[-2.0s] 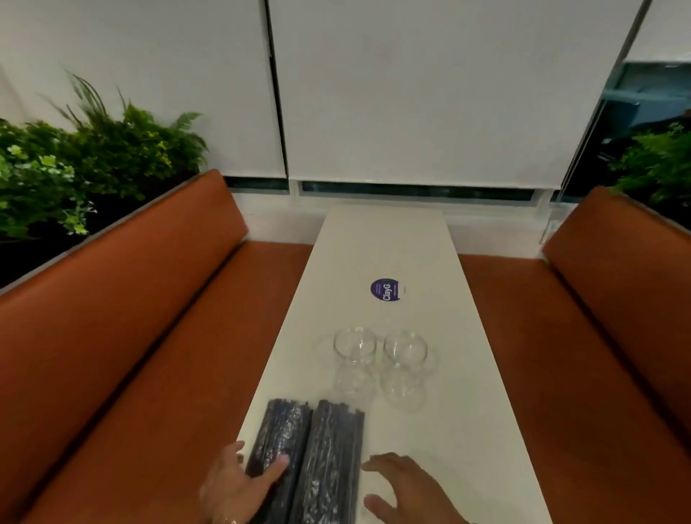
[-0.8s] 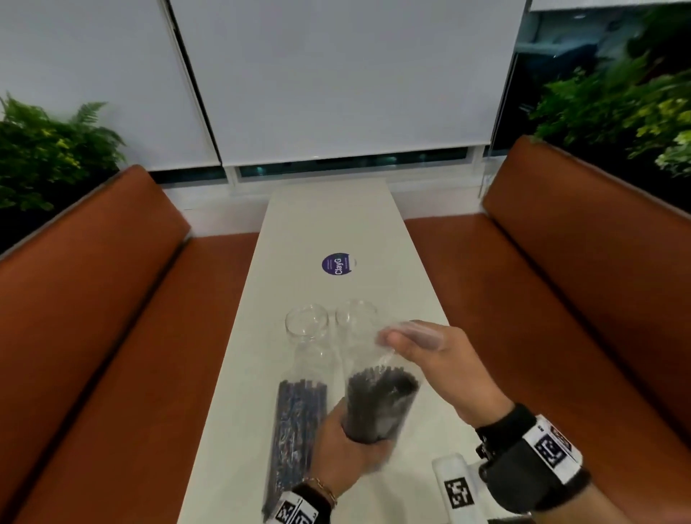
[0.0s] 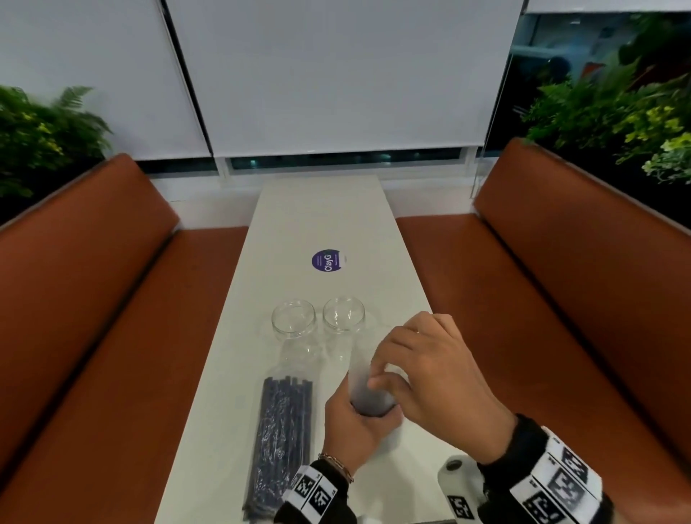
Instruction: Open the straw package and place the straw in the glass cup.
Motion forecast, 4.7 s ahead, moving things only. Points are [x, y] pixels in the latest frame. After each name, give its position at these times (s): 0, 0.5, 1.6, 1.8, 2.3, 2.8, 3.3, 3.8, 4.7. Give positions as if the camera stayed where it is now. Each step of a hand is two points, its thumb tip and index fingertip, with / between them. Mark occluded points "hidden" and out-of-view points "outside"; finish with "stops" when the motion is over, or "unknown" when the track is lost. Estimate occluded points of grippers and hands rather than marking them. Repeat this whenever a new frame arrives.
bundle of thin black straws: [373, 401] [375, 384] [391, 405] [389, 407] [387, 411] [390, 416] [310, 339] [278, 334] [329, 354]
narrow clear plastic wrapper: [368, 389] [370, 392] [391, 409] [388, 415] [387, 424] [383, 431] [299, 355] [265, 343] [324, 352]
clear glass jar: [344, 327] [344, 327] [344, 327] [344, 327] [344, 327] [344, 327] [344, 327] [350, 334] [363, 356]
left hand: [405, 415]/[382, 387] [404, 423]/[379, 352] unknown
right hand: [384, 383]/[378, 382] [381, 407]/[383, 402] [356, 437]/[367, 403] [359, 439]/[368, 412] [376, 446]/[367, 427] [413, 444]/[415, 364] [361, 343]/[366, 291] [341, 359]/[352, 310] [338, 392]/[339, 337]

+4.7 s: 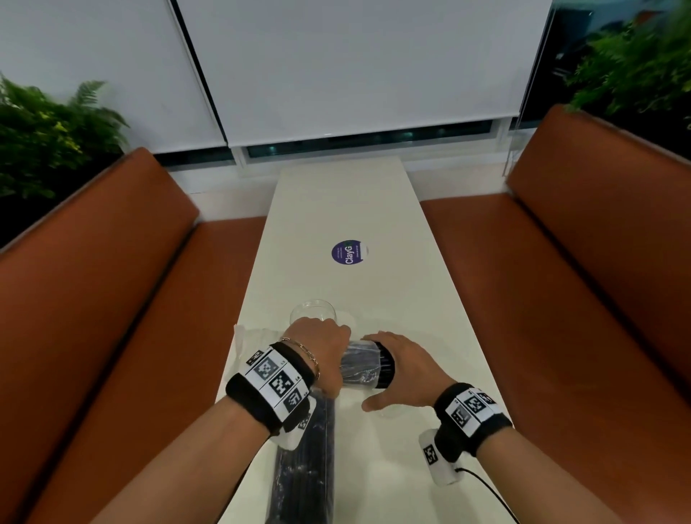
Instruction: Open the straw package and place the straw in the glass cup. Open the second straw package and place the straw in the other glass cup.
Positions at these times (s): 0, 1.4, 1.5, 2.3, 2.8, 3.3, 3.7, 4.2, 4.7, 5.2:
bundle of thin black straws: [352, 363] [386, 346] [386, 352] [372, 338] [369, 324] stops
narrow clear plastic wrapper: [345, 363] [393, 309] [391, 318] [236, 249] [215, 379] [346, 427] [423, 460] [380, 476] stops
bundle of thick black straws: [304, 465] [304, 465] [304, 465] [304, 465] [304, 465] [304, 465] [307, 449] [245, 459] [228, 459] [261, 473]
wide clear zip bag: [306, 459] [306, 459] [306, 459] [306, 459] [306, 459] [306, 459] [308, 442] [245, 452] [224, 429] [232, 473]
clear glass jar: [389, 365] [383, 380] [384, 383] [374, 365] [373, 350] stops
left hand: [327, 392]/[338, 349] [406, 263]/[404, 240] [397, 265]/[396, 243] [148, 203]/[114, 179] [123, 366]/[114, 333] [279, 395]/[283, 421] [335, 431]/[307, 421] [281, 473]/[227, 443] [308, 488]/[215, 427] [216, 471]/[191, 389]
right hand: [362, 406]/[363, 343] [362, 400]/[383, 344] [362, 399]/[384, 344] [355, 369]/[374, 326] [384, 386]/[400, 380] [429, 403]/[412, 409] [507, 436]/[506, 453] [451, 434]/[478, 406] [228, 416]/[244, 364] [293, 388]/[277, 386]

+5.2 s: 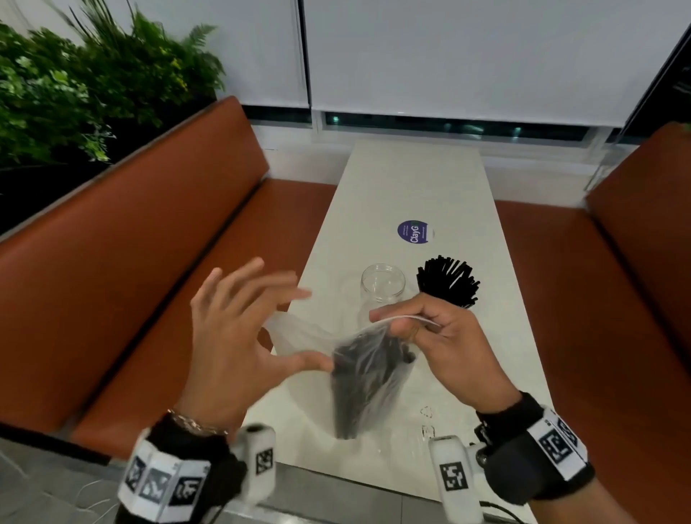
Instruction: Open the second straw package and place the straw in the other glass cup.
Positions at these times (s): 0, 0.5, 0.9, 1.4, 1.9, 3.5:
bundle of thick black straws: [365, 380] [372, 388] [373, 406] [386, 397] [393, 385] [325, 368]
wide clear zip bag: [343, 373] [347, 375] [346, 383] [362, 381] [375, 376] [302, 383]
left hand: [336, 366]/[310, 301] [301, 334]/[299, 328] [309, 335]/[315, 331] [316, 328]/[322, 338] [304, 325]/[315, 332] [357, 387]/[340, 388]
right hand: [393, 322]/[382, 317] [388, 341]/[390, 303] [313, 319]/[320, 318] [363, 324]/[369, 327] [458, 341]/[460, 343] [303, 356]/[316, 346]

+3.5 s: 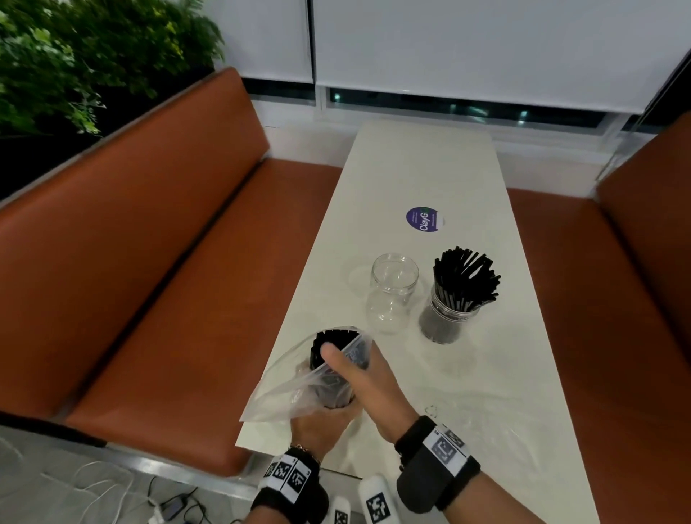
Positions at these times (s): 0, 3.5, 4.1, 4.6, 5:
bundle of thick black straws: [337, 365] hidden [310, 311] [323, 309] [337, 305]
wide clear zip bag: [313, 380] hidden [267, 305] [297, 283] [318, 275]
clear glass jar: [391, 292] [389, 289] [370, 318] [362, 316] [368, 317]
right hand: [317, 354]/[328, 341] [393, 309]/[386, 294] [354, 346]/[361, 266] [348, 348]/[352, 288] [348, 344]/[355, 295]

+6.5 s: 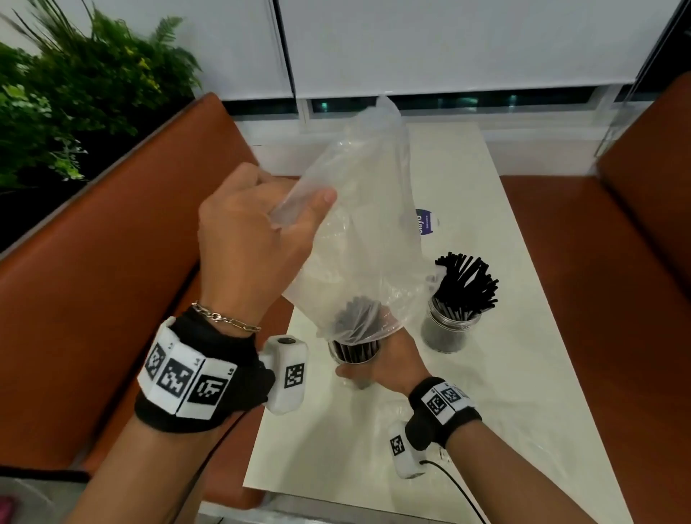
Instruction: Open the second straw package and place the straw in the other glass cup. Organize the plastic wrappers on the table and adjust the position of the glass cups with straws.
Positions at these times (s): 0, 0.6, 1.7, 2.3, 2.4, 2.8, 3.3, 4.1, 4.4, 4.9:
bundle of thick black straws: [357, 335] [367, 295] stops
wide clear zip bag: [358, 227] [211, 257] [422, 437] [413, 436] [411, 436] [407, 439] [408, 438] [400, 436] stops
clear glass jar: [357, 360] [367, 322] stops
left hand: [330, 189]/[306, 216] [134, 287]/[154, 282] [344, 422]/[338, 441] [335, 474]/[324, 461] [329, 476]/[320, 461] [316, 476]/[306, 455] [345, 365]/[324, 382] [316, 348]/[324, 373] [322, 370]/[329, 373] [327, 404]/[320, 417]
right hand: [338, 375]/[358, 321] [347, 324]/[383, 283] [507, 488]/[514, 505] [498, 491]/[499, 500] [497, 495]/[498, 502] [495, 507]/[503, 504] [461, 365]/[472, 388] [487, 379]/[479, 387] [496, 382]/[486, 391] [487, 371]/[479, 381]

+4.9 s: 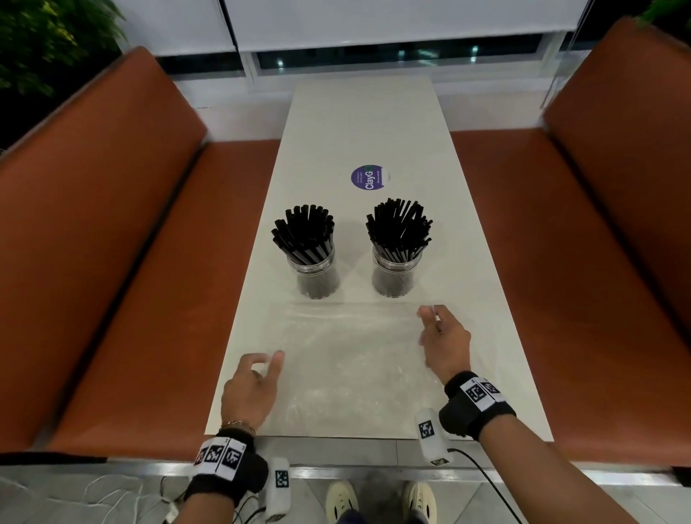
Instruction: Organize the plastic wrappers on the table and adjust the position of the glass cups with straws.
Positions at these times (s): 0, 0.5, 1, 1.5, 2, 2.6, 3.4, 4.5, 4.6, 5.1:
narrow clear plastic wrapper: [428, 370] [428, 370] [425, 365] [524, 338] [404, 347] [341, 390] [368, 390] stops
clear glass jar: [394, 272] [394, 272] [394, 272] [394, 272] [394, 272] [394, 272] [394, 272] [388, 256] stops
left hand: [279, 351]/[275, 364] [271, 387]/[269, 409] [372, 402]/[343, 344] [387, 399]/[334, 344] [341, 343]/[351, 356] [274, 360]/[266, 364] [363, 311]/[340, 281] [407, 266]/[378, 229] stops
right hand: [425, 306]/[420, 317] [424, 309]/[427, 314] [459, 370]/[502, 339] [608, 329]/[605, 327] [488, 332]/[482, 337] [416, 394]/[428, 399] [373, 281]/[441, 230] [381, 221]/[384, 220] [382, 223]/[385, 222] [386, 225]/[383, 213]

